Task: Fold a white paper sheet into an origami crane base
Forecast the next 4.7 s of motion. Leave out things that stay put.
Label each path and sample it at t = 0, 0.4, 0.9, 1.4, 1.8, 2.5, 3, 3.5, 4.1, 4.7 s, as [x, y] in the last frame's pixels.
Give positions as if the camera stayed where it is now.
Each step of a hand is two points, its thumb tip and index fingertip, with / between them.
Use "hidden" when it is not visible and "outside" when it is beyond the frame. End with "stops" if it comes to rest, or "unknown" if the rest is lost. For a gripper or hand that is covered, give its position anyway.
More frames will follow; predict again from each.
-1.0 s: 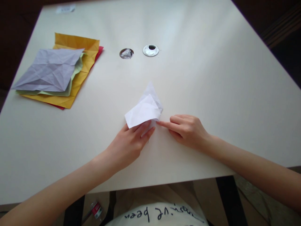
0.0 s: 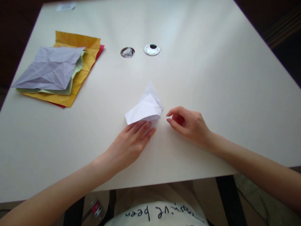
left hand: [144, 137]/[156, 130] [145, 137]/[155, 130] [145, 136]/[155, 130] [146, 138]/[156, 130] [146, 137]/[156, 130] [152, 124]/[156, 112] [152, 123]/[157, 118] [153, 125]/[157, 121] [147, 131]/[146, 133] [146, 118]/[158, 103]
right hand: [170, 119]/[168, 118] [159, 116]/[162, 112] [156, 115]/[151, 102] [155, 116]/[148, 97] [154, 118]/[147, 98] [155, 119]/[149, 96] [155, 118]/[149, 96] [155, 117]/[149, 95] [155, 118]/[150, 98] [155, 118]/[151, 96]

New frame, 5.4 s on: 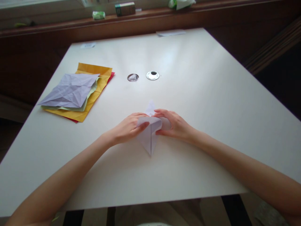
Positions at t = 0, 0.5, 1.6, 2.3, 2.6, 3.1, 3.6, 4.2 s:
white folded origami paper: [151, 128] [151, 128] [149, 124] [149, 123] [148, 121] [150, 125] [149, 122] [153, 134]
left hand: [150, 123]/[156, 124] [151, 118]/[151, 124] [153, 147]/[157, 139] [153, 146]/[157, 136] [153, 144]/[157, 136] [152, 144]/[155, 138] [154, 143]/[158, 137] [147, 121]/[148, 119]
right hand: [157, 133]/[154, 112] [157, 130]/[153, 114] [160, 126]/[153, 117] [161, 125]/[157, 120] [160, 125]/[157, 120] [161, 122]/[156, 120] [159, 124]/[155, 121] [158, 126]/[156, 126]

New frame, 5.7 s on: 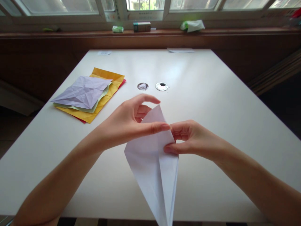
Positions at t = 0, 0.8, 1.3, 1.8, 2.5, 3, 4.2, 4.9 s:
left hand: [166, 125]/[161, 109] [166, 110]/[169, 118] [159, 112]/[165, 112] [164, 112]/[167, 114] [173, 116]/[171, 117] [169, 108]/[168, 118] [165, 109]/[159, 112] [164, 105]/[160, 110]
right hand: [168, 150]/[162, 145] [170, 146]/[166, 146] [171, 152]/[164, 151] [171, 152]/[165, 151] [171, 152]/[163, 149] [172, 152]/[167, 153] [171, 158]/[168, 158] [172, 157]/[166, 157]

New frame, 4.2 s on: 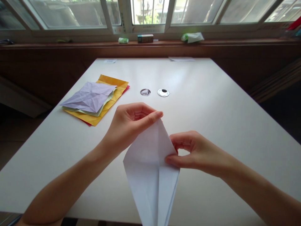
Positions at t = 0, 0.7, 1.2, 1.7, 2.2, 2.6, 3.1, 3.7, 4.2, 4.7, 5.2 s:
white folded origami paper: [152, 167] [153, 167] [153, 165] [152, 165] [153, 163] [153, 164] [156, 163] [155, 164] [159, 166] [162, 168] [161, 171]
left hand: [164, 115]/[160, 118] [163, 112]/[160, 116] [168, 126]/[161, 129] [166, 131]/[165, 134] [167, 130]/[167, 131] [166, 137]/[165, 140] [169, 137]/[167, 136] [171, 138]/[172, 130] [172, 141]/[175, 131] [171, 149]/[176, 143] [171, 154]/[174, 149]
right hand: [170, 161]/[167, 160] [172, 160]/[165, 160] [171, 158]/[164, 156] [172, 153]/[165, 154] [171, 152]/[165, 151] [171, 151]/[166, 150] [172, 137]/[168, 145] [173, 138]/[173, 142] [174, 137]/[174, 142] [170, 139]/[171, 141] [173, 136]/[174, 142]

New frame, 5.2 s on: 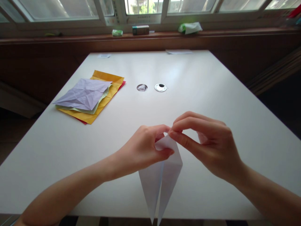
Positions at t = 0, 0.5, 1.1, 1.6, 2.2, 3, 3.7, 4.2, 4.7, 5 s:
white folded origami paper: [161, 168] [160, 163] [154, 146] [154, 142] [157, 144] [158, 129] [158, 129] [158, 133] stops
left hand: [170, 150]/[174, 146] [172, 138]/[172, 127] [164, 126]/[162, 111] [161, 133]/[162, 131] [171, 145]/[174, 132] [162, 144]/[169, 137] [162, 144]/[170, 135] [157, 145]/[165, 140] [157, 147]/[166, 140] [156, 147]/[164, 143]
right hand: [173, 133]/[173, 139] [170, 132]/[171, 136] [174, 133]/[175, 136] [162, 136]/[162, 136] [165, 134]/[164, 138] [170, 131]/[167, 134] [174, 134]/[171, 135] [173, 136]/[171, 138] [176, 137]/[168, 134] [177, 138]/[169, 135]

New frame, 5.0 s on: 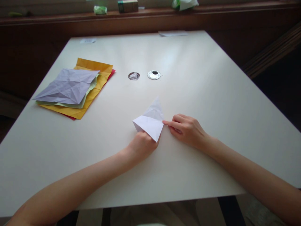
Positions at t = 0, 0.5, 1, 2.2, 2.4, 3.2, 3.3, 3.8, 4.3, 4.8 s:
white folded origami paper: [151, 122] [151, 122] [151, 121] [160, 116] [160, 116] [160, 115] [160, 115] [160, 115] [160, 118] [160, 121]
left hand: [150, 137]/[158, 132] [150, 136]/[159, 129] [154, 136]/[161, 127] [161, 140]/[167, 128] [165, 143]/[168, 125] [168, 142]/[171, 125] [168, 141]/[171, 126] [169, 142]/[169, 126] [160, 148]/[158, 139] [161, 161]/[153, 152]
right hand: [171, 125]/[163, 123] [175, 124]/[164, 121] [168, 127]/[162, 121] [170, 119]/[169, 120] [170, 119]/[171, 122] stops

